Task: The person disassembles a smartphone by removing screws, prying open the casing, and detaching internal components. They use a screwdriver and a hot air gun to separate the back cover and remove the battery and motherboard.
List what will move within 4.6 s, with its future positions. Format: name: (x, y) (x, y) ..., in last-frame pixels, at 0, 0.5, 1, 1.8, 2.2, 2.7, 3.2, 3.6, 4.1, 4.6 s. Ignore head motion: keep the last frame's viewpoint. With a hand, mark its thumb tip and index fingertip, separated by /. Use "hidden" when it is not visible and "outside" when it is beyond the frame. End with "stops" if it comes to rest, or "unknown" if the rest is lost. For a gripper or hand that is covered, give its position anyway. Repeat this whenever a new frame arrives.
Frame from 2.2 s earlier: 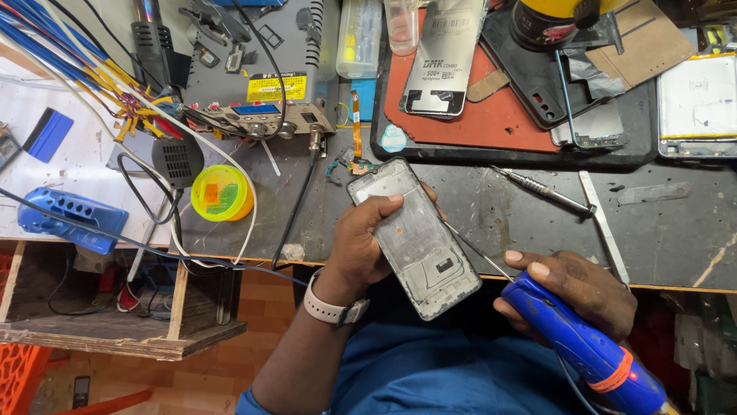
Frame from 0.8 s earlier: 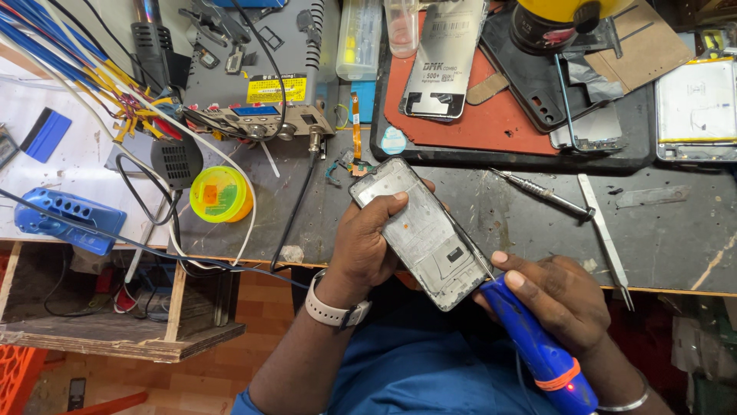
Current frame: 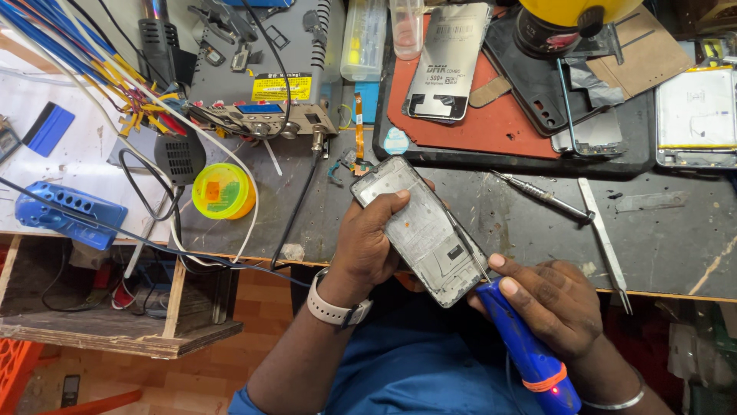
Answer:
silver smartphone frame: (419, 232) (418, 232) (422, 234) (421, 244) (420, 245) (422, 248) (421, 249) (423, 235) (428, 250) (420, 268)
blue electric rotary tool with orange band: (525, 346) (523, 345) (533, 344) (567, 343) (563, 342) (559, 341) (583, 338) (575, 330) (558, 332) (558, 328)
left hand: (402, 195)/(424, 183) (399, 195)/(423, 183) (404, 196)/(428, 187) (404, 203)/(433, 193) (404, 205)/(433, 194) (407, 207)/(442, 193) (407, 211)/(436, 194) (408, 201)/(420, 182) (418, 216)/(431, 190) (414, 229)/(442, 208)
right hand: (472, 304)/(507, 283) (471, 301)/(504, 280) (475, 304)/(510, 276) (491, 300)/(537, 262) (490, 300)/(533, 262) (488, 297)/(532, 267) (517, 293)/(576, 263) (506, 283)/(569, 252) (492, 289)/(542, 254) (486, 285)/(541, 259)

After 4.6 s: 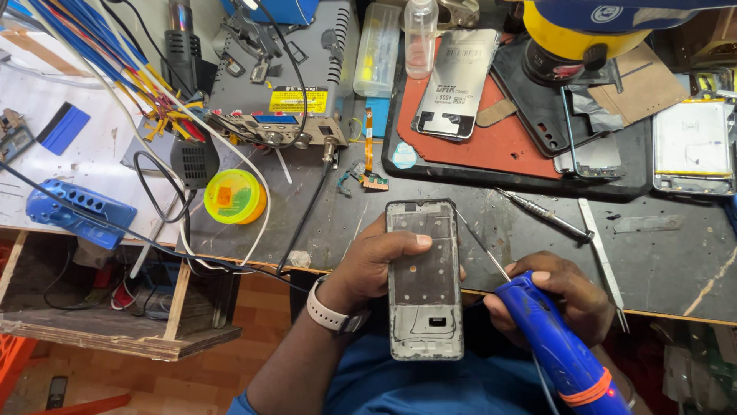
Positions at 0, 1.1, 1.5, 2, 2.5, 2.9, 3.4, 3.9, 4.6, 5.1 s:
silver smartphone frame: (424, 279) (422, 279) (416, 281) (415, 286) (412, 290) (417, 284) (421, 280) (422, 282) (429, 280) (433, 280)
blue electric rotary tool with orange band: (557, 344) (559, 342) (589, 330) (610, 321) (599, 331) (568, 337) (547, 341) (585, 333) stops
left hand: (421, 241)/(448, 222) (414, 239)/(442, 220) (412, 240)/(444, 220) (410, 243)/(444, 232) (410, 245)/(446, 246) (413, 240)/(448, 236) (415, 239)/(449, 231) (413, 246)/(448, 236) (425, 241)/(453, 220) (428, 244)/(455, 222)
right hand: (488, 299)/(543, 275) (496, 298)/(548, 270) (512, 297)/(562, 256) (522, 290)/(561, 258) (513, 296)/(560, 259) (510, 306)/(542, 264) (518, 300)/(527, 274) (545, 271)/(534, 260) (517, 291)/(561, 257) (510, 294)/(555, 255)

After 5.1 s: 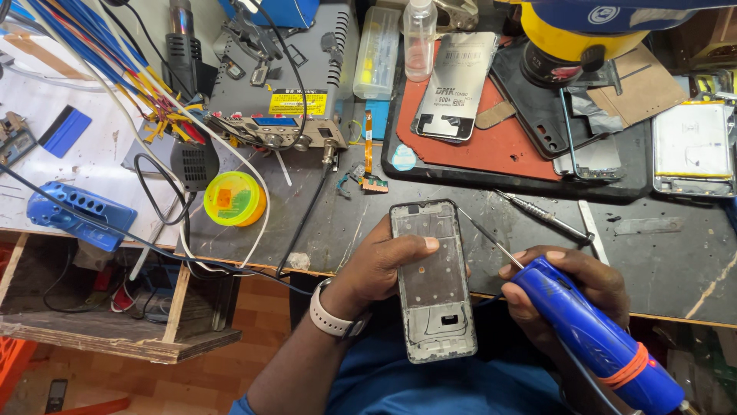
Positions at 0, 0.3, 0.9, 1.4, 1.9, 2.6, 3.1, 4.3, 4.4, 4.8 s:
silver smartphone frame: (433, 280) (433, 281) (437, 279) (433, 279) (427, 281) (418, 292) (424, 298) (425, 293) stops
blue electric rotary tool with orange band: (587, 332) (586, 331) (584, 332) (611, 325) (621, 313) (648, 295) (656, 294) (622, 322) (618, 324) (589, 337)
left hand: (428, 244)/(455, 222) (428, 246)/(455, 227) (434, 244)/(456, 229) (429, 240)/(455, 221) (425, 242)/(456, 225) (418, 251)/(453, 236) (424, 252)/(456, 261) (427, 243)/(461, 252) stops
right hand: (510, 294)/(555, 255) (508, 293)/(555, 254) (510, 282)/(562, 252) (529, 290)/(573, 258) (535, 281)/(571, 249) (562, 277)/(583, 248) (584, 279)/(600, 252) (532, 287)/(571, 257) (528, 292)/(568, 262) (512, 298)/(559, 265)

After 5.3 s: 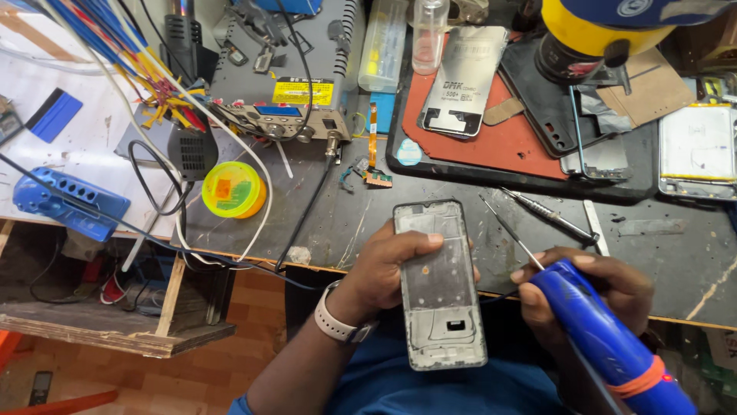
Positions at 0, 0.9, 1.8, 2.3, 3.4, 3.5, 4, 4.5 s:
silver smartphone frame: (439, 284) (444, 287) (434, 297) (433, 298) (429, 307) (434, 304) (439, 312) (434, 319)
blue electric rotary tool with orange band: (599, 337) (626, 331) (644, 319) (643, 317) (665, 295) (663, 294) (650, 298) (656, 281)
left hand: (432, 238)/(464, 237) (443, 248)/(469, 228) (436, 255)/(472, 241) (434, 255)/(471, 245) (439, 269)/(471, 263) (444, 266)/(473, 254) (456, 278)/(482, 267) (453, 286)/(477, 268)
right hand: (526, 285)/(585, 262) (544, 299)/(583, 268) (557, 296)/(589, 256) (554, 293)/(586, 254) (597, 283)/(608, 251) (599, 290)/(606, 257) (568, 291)/(582, 254) (572, 283)/(576, 245)

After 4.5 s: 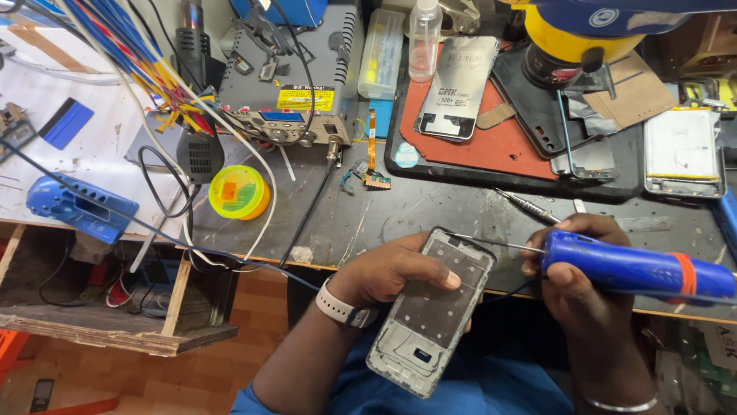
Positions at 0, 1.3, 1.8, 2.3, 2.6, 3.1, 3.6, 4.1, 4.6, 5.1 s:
silver smartphone frame: (432, 311) (431, 314) (424, 296) (417, 284) (412, 276) (406, 280) (404, 300) stops
blue electric rotary tool with orange band: (639, 270) (612, 270) (616, 268) (637, 274) (639, 260) (639, 248) (635, 236) (631, 235) stops
left hand: (450, 278)/(473, 263) (447, 282)/(477, 273) (423, 306)/(445, 254) (411, 272)/(443, 245) (407, 265)/(440, 239) (398, 270)/(434, 244) (398, 290)/(435, 260) (397, 292)/(436, 265) stops
right hand: (561, 273)/(565, 238) (534, 264)/(545, 224) (538, 251)/(554, 220) (555, 257)/(575, 224) (559, 248)/(576, 220) (568, 249)/(573, 229) (576, 246)/(572, 236) (570, 248)/(565, 233) stops

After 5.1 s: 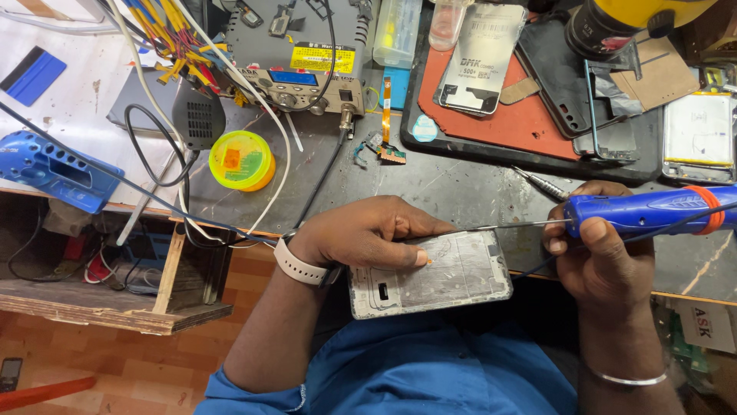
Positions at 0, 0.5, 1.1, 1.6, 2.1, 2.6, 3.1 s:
silver smartphone frame: (430, 273) (435, 267) (402, 190) (402, 195) (404, 200) (406, 205) (406, 206)
blue electric rotary tool with orange band: (656, 214) (645, 217) (669, 228) (648, 287) (633, 294) (641, 284) (638, 284)
left hand: (424, 265)/(461, 241) (417, 279)/(465, 234) (367, 189)/(369, 159) (367, 168)/(353, 140) (366, 172)/(358, 144) stops
right hand: (594, 224)/(584, 208) (575, 226)/(572, 204) (607, 225)/(605, 201) (549, 262)/(595, 227) (533, 263)/(583, 232) (540, 264)/(578, 230) (539, 264)/(578, 231)

